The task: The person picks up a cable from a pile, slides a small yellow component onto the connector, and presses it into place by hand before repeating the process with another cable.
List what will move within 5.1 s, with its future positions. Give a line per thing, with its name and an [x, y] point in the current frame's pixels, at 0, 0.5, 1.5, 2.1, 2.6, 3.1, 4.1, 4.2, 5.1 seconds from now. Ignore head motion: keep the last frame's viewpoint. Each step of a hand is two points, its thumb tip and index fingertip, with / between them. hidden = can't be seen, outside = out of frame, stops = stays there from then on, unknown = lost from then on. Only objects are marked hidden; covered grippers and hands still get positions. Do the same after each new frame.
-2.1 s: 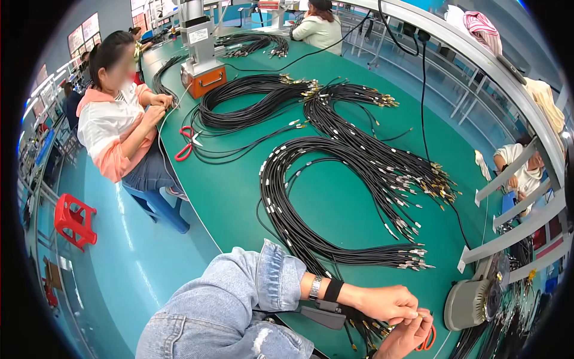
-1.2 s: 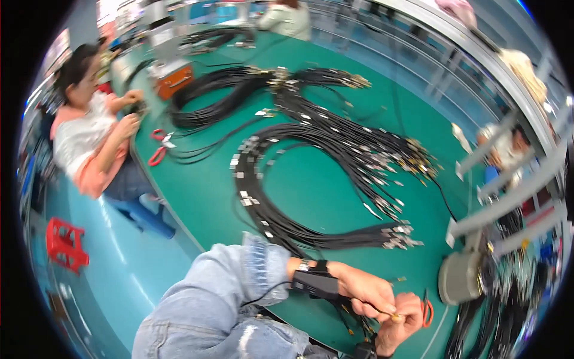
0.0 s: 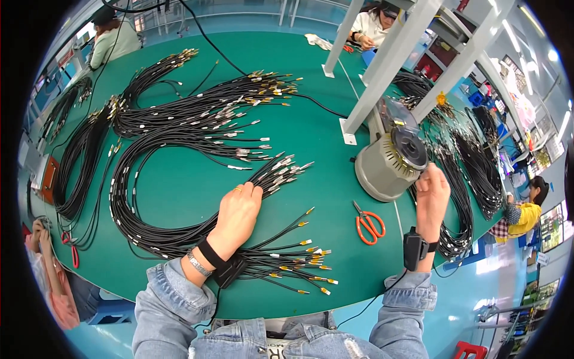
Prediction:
black cable with metal connector: hidden [261, 192] [299, 220] [299, 228] [297, 230] [297, 230] [295, 226] [294, 226] [290, 228]
small yellow tape piece: [425, 165] [354, 207] [304, 232] [302, 233] [301, 232] [301, 231] [297, 232] stops
left hand: [255, 203]/[255, 197] [250, 199]/[249, 196] [293, 224]/[291, 221] [298, 230]/[296, 234] [298, 232]/[296, 238] [297, 232]/[296, 238] [296, 226]/[294, 239] [295, 226]/[293, 239] [291, 230]/[290, 229]
right hand: [431, 166]/[426, 174] [357, 213]/[357, 222] [306, 235]/[308, 237] [306, 238]/[308, 237] [304, 237]/[307, 237] [304, 238]/[307, 237] [309, 239]/[306, 230] [305, 238]/[302, 232] [302, 237]/[301, 235]

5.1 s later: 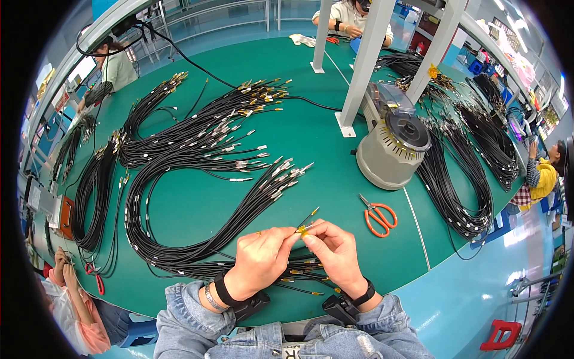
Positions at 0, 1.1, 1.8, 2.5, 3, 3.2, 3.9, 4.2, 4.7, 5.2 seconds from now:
black cable with metal connector: [298, 232] [301, 238] [300, 247] [300, 239] [311, 240] [309, 240] [299, 232] stops
black cable with metal connector: hidden hidden hidden hidden hidden hidden hidden [265, 201] [273, 205] [285, 216]
small yellow tape piece: [302, 231] [305, 237] [304, 246] [305, 236] [313, 240] [312, 238] [309, 226] [309, 226] [309, 226] hidden
small yellow tape piece: hidden hidden hidden hidden hidden hidden [409, 151] [419, 149] [354, 189] [306, 227]
left hand: [293, 234]/[291, 233] [296, 238]/[297, 250] [300, 243]/[300, 262] [298, 238]/[296, 260] [306, 243]/[309, 251] [307, 242]/[308, 250] [257, 213]/[256, 207] [255, 213]/[254, 208] [261, 215]/[260, 212] [281, 221]/[277, 217]
right hand: [305, 240]/[304, 238] [306, 243]/[307, 240] [304, 248]/[306, 246] [310, 236]/[306, 235] [316, 240]/[311, 237] [323, 233]/[317, 231] [415, 152]/[410, 157] [422, 150]/[419, 157] [357, 192]/[356, 200] [308, 231]/[309, 233]

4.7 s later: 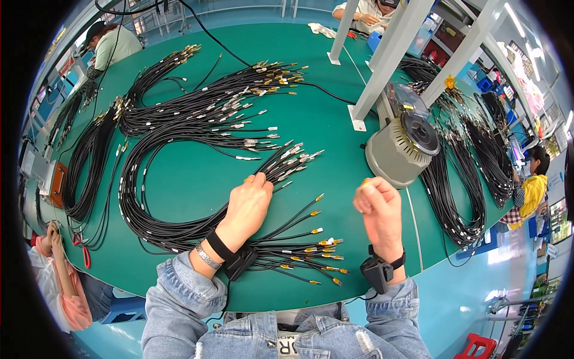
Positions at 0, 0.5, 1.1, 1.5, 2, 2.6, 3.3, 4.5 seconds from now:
black cable with metal connector: [278, 188] [292, 200] [295, 217] [296, 218] [296, 218] [296, 219] [292, 213] [289, 218]
small yellow tape piece: [367, 181] [313, 214] [297, 217] [298, 216] [299, 216] [300, 217] [294, 217] [294, 216]
left hand: [264, 196]/[265, 194] [288, 204]/[283, 200] [291, 219]/[293, 221] [292, 220]/[293, 220] [292, 221]/[291, 225] [292, 221]/[288, 226] [289, 214]/[287, 225] [284, 219]/[280, 220]
right hand: [369, 184]/[368, 192] [315, 218]/[315, 220] [299, 222]/[299, 221] unknown

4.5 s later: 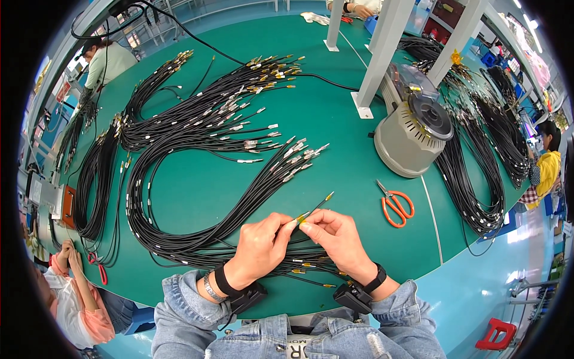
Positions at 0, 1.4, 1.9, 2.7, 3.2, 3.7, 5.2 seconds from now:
black cable with metal connector: [297, 221] [296, 239] [296, 233] [315, 235] stops
small yellow tape piece: [301, 218] [298, 238] [300, 231] [324, 232] stops
small yellow tape piece: hidden hidden hidden hidden [424, 135] [391, 180] hidden
left hand: [291, 224]/[287, 225] [294, 237]/[294, 253] [292, 234]/[294, 247] [301, 238]/[299, 232] [263, 204]/[263, 195] [302, 220]/[301, 214] [343, 216]/[339, 208]
right hand: [304, 227]/[302, 227] [299, 238]/[301, 234] [301, 234]/[304, 236] [382, 179]/[369, 181] [432, 135]/[425, 138] [385, 184]/[385, 191] [235, 281]/[230, 276]

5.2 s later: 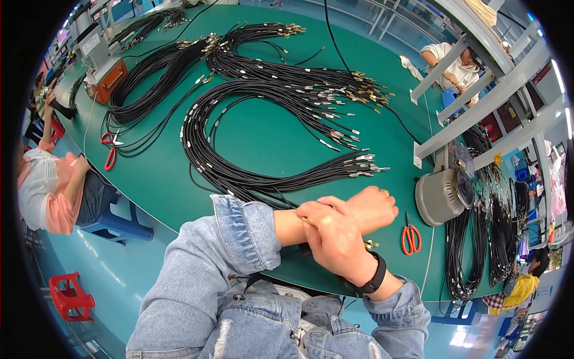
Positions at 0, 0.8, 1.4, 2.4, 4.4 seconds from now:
black cable with metal connector: hidden hidden hidden [345, 171] [352, 210]
small yellow tape piece: hidden hidden [344, 200] [401, 202] [355, 210]
left hand: [380, 223]/[380, 216] [383, 220]/[377, 214] [377, 230]/[374, 229] [335, 180]/[336, 175] [346, 214]/[351, 208]
right hand: [305, 226]/[308, 219] [303, 205]/[306, 199] [345, 205]/[344, 206] [402, 206]/[400, 208] [354, 214]/[354, 218]

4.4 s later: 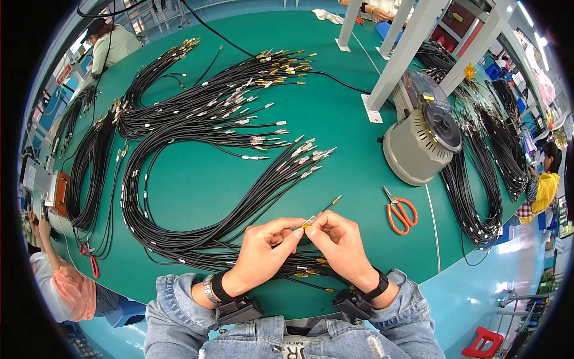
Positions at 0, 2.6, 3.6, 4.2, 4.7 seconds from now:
left hand: [298, 235]/[304, 224] [299, 234]/[305, 223] [293, 223]/[295, 236] [299, 229]/[300, 225] [290, 226]/[291, 218]

